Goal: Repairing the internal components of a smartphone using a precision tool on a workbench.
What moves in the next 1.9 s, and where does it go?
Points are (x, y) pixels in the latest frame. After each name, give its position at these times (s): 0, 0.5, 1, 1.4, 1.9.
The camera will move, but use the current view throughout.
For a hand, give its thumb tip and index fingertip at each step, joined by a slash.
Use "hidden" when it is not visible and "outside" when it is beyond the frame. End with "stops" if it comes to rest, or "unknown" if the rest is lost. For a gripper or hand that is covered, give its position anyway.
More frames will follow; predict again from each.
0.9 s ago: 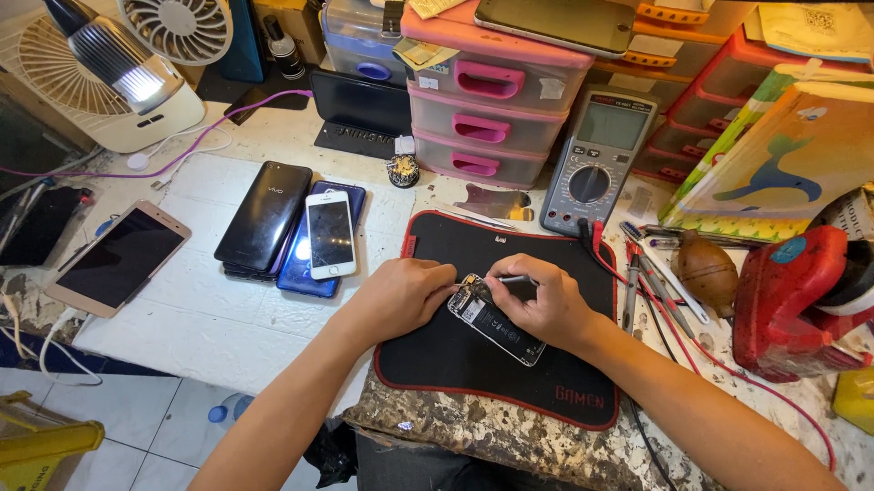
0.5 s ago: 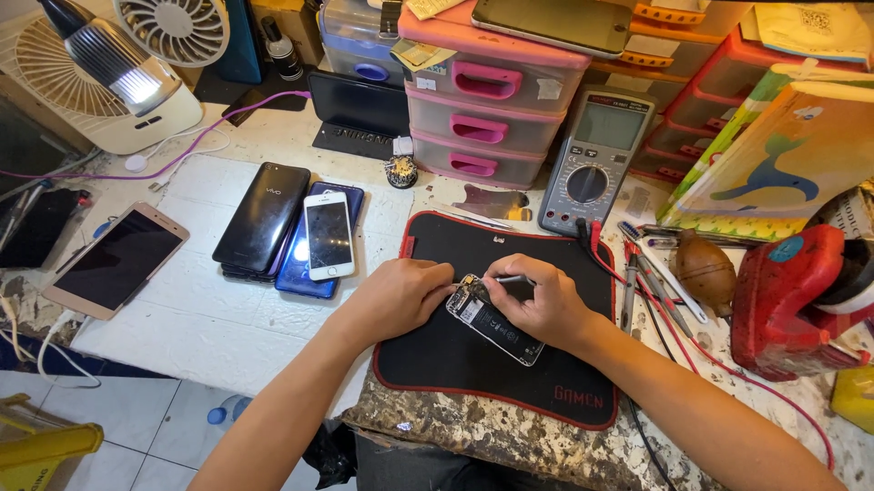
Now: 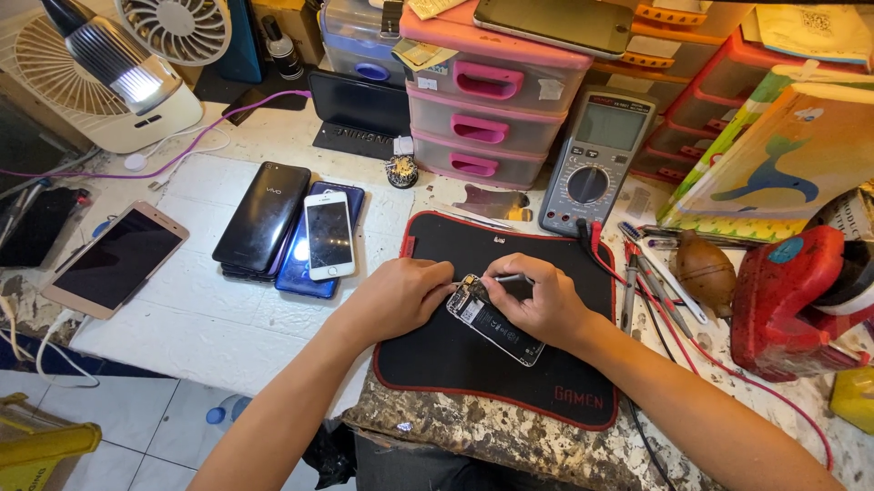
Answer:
small silver precision screwdriver: (507, 278) (497, 271) (467, 268) stops
right hand: (483, 279)/(504, 263) (481, 273)/(496, 257) (474, 281)/(461, 257) (466, 280)/(456, 248) (465, 278)/(456, 253)

